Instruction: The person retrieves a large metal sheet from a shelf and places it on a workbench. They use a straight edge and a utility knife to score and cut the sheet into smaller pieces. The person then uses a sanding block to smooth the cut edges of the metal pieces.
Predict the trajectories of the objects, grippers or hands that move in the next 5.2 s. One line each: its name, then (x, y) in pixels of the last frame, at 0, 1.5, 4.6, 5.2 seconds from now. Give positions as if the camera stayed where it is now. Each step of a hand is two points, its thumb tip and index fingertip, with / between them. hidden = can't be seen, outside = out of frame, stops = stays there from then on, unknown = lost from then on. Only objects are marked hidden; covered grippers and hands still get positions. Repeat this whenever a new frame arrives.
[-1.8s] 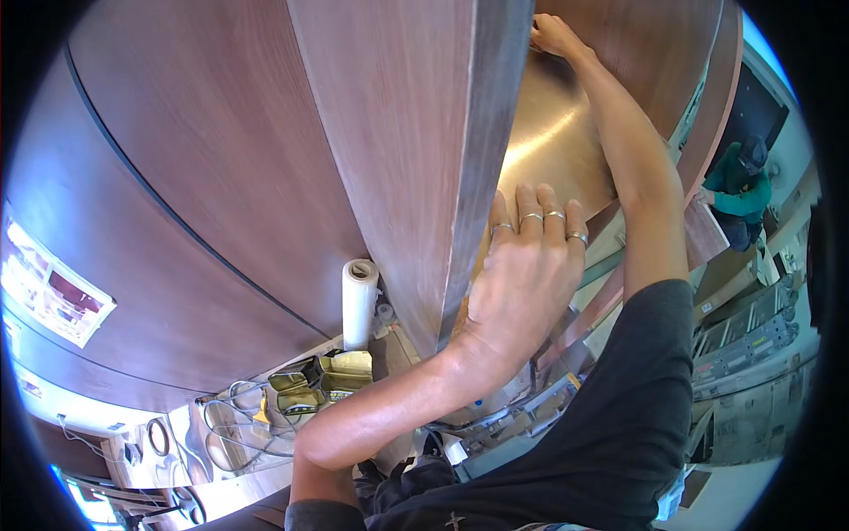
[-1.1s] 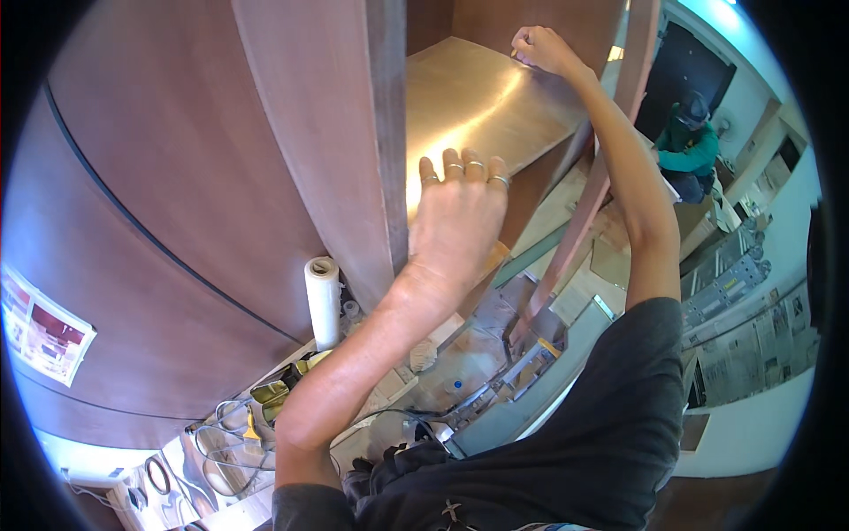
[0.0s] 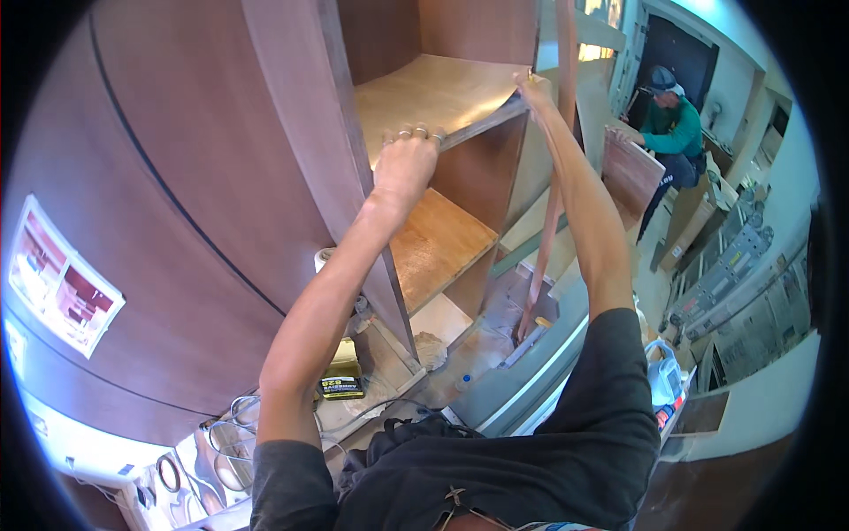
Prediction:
shiny metal sheet: (435, 101) (570, 400) hidden hidden
left hand: (418, 151)/(437, 129) (378, 339)/(424, 330) unknown

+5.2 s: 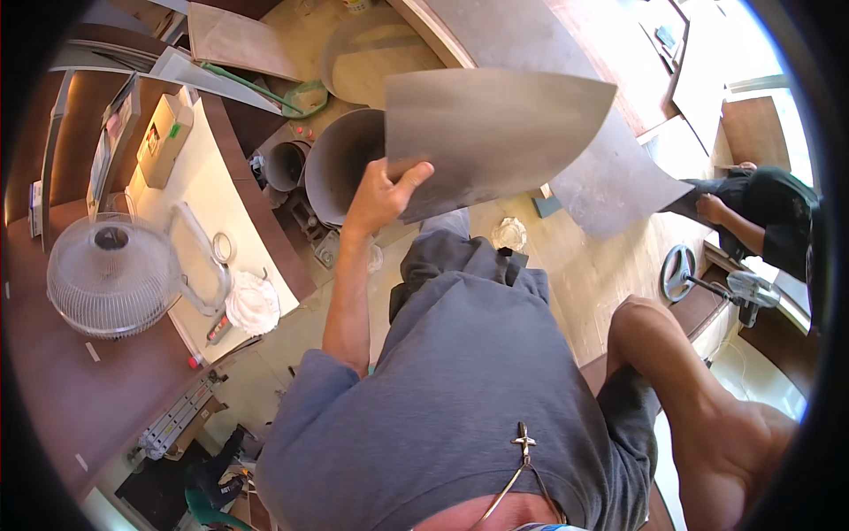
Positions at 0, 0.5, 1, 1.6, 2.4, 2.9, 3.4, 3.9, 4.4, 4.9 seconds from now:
shiny metal sheet: (488, 137) (286, 18) (281, 5) outside (227, 17) (273, 31) (326, 26) (428, 10) (472, 23) (479, 34)
flat metal file with white handle: hidden hidden hidden hidden hidden outside outside (309, 43) (421, 70) (450, 80)
left hand: (430, 166)/(426, 173) (256, 49)/(258, 54) (247, 41)/(248, 53) (234, 5)/(233, 15) (226, 11)/(232, 22) (278, 18)/(284, 27) (345, 8)/(355, 10) outside (518, 8)/(517, 10) (524, 29)/(520, 26)

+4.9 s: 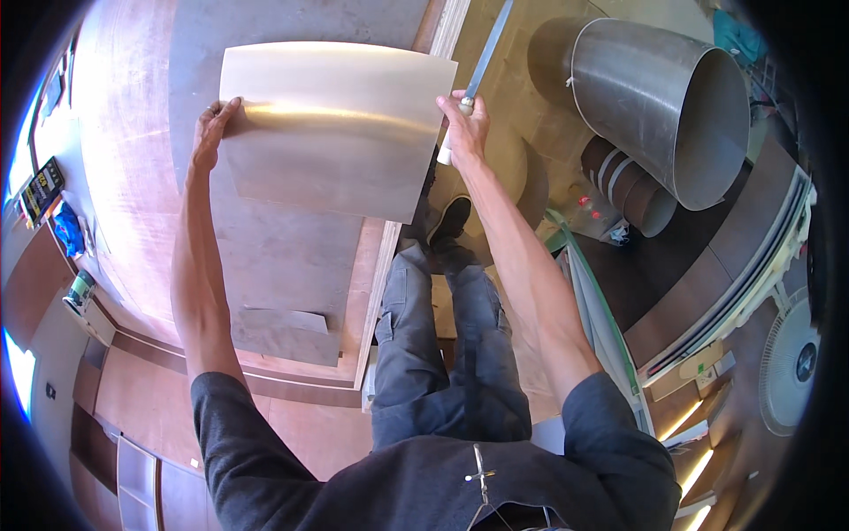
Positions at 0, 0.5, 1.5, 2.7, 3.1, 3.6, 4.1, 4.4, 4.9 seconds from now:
flat metal file with white handle: (475, 82) (463, 79) (462, 71) (458, 168) (425, 192) stops
left hand: (238, 100)/(239, 113) (238, 93)/(236, 99) (420, 68)/(418, 58) (417, 69)/(400, 49) (416, 59)/(403, 33) (422, 50)/(415, 32) (425, 57)/(413, 34) (425, 57)/(416, 37) (428, 63)/(417, 34)
right hand: (440, 99)/(452, 100) (435, 92)/(445, 95) (438, 90)/(443, 97) (434, 189)/(436, 190) (400, 216)/(401, 216) (401, 220)/(404, 217) stops

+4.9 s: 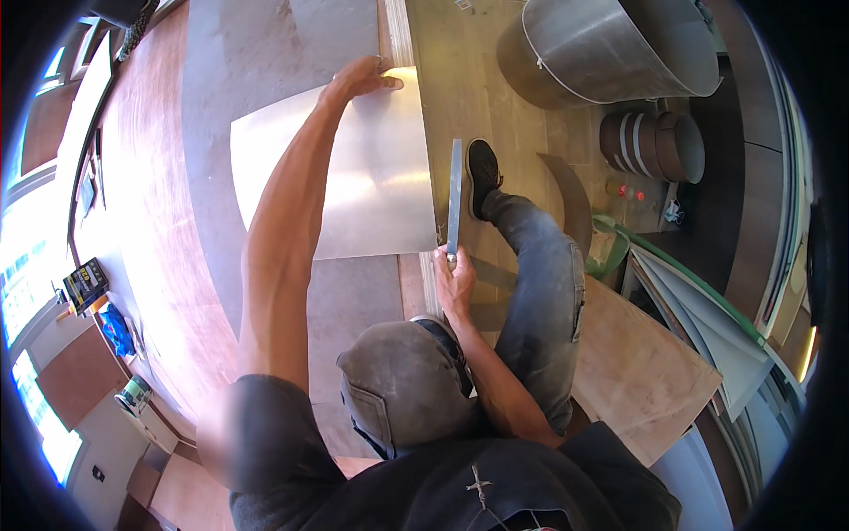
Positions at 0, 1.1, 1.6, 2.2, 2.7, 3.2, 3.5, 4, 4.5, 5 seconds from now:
left hand: (401, 89)/(384, 73) (390, 79)/(376, 69) (387, 79)/(375, 68) (398, 83)/(386, 66) (404, 100)/(397, 82) (405, 165)/(408, 95) (409, 170)/(404, 98) (408, 166)/(413, 115) (407, 165)/(411, 113) (421, 158)/(423, 109)

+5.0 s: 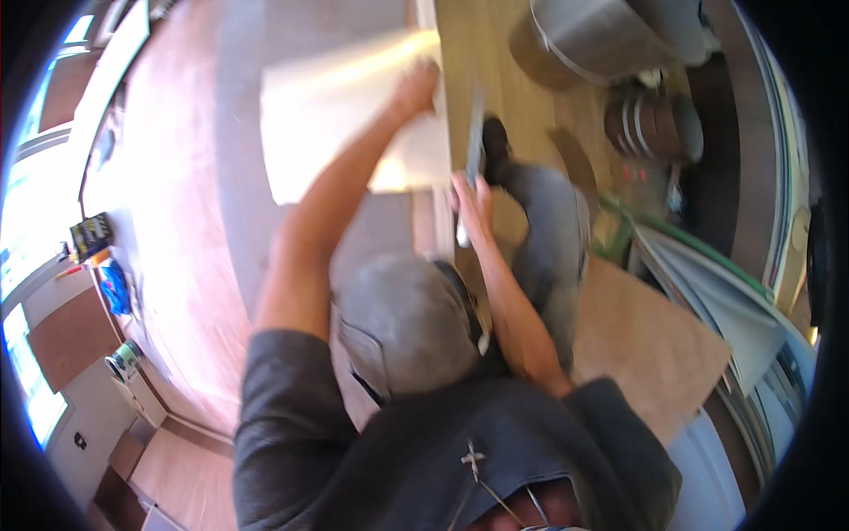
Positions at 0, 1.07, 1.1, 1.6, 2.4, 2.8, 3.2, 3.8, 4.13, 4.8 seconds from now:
shiny metal sheet: (353, 117) (346, 124) (348, 124) (348, 125) (350, 118) (354, 105) (353, 102) (348, 94) stops
flat metal file with white handle: (472, 165) (465, 168) (468, 171) (448, 181) (468, 107) (483, 89) (505, 108) (499, 103) (470, 90) (448, 53)
left hand: (432, 118)/(435, 75) (425, 154)/(422, 86) (425, 154)/(423, 87) (426, 151)/(425, 88) (419, 125)/(425, 65) (417, 127)/(423, 63) (417, 130)/(422, 66) (417, 132)/(419, 69) (423, 111)/(424, 67) (421, 52)/(408, 42)
right hand: (458, 185)/(459, 188) (451, 185)/(452, 186) (452, 186)/(454, 187) (442, 201)/(452, 188) (463, 124)/(473, 111) (479, 101)/(487, 94) (503, 117)/(503, 116) (499, 107)/(498, 108) (470, 97)/(474, 94) (447, 55)/(455, 55)

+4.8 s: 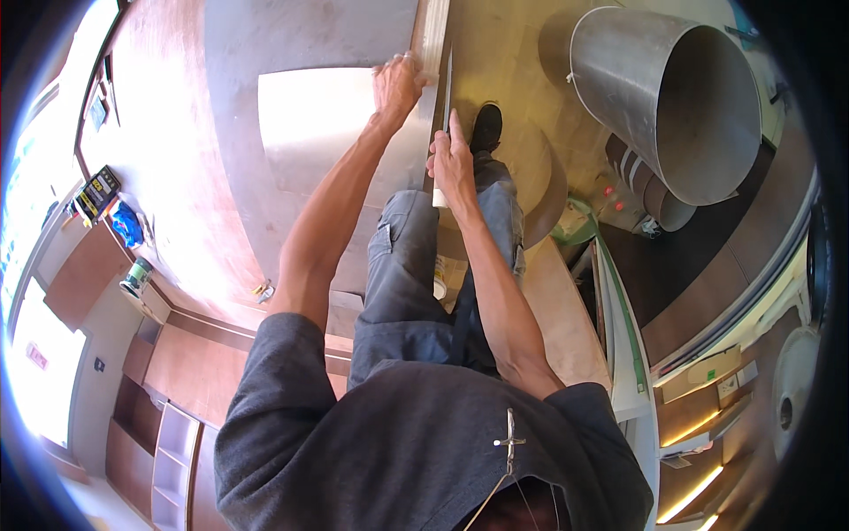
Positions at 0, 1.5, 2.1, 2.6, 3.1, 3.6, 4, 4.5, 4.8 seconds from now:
left hand: (427, 84)/(417, 66) (434, 83)/(423, 58) (436, 85)/(424, 60) (435, 84)/(424, 59) (435, 86)/(423, 59) (432, 85)/(423, 59) (434, 83)/(424, 59) (418, 128)/(425, 100) (413, 152)/(425, 112)
right hand: (438, 136)/(454, 115) (437, 116)/(453, 94) (439, 115)/(453, 95) (437, 123)/(454, 102) (436, 130)/(453, 110) (435, 131)/(451, 110) (436, 128)/(460, 115) (428, 123)/(461, 117) (435, 120)/(463, 108)

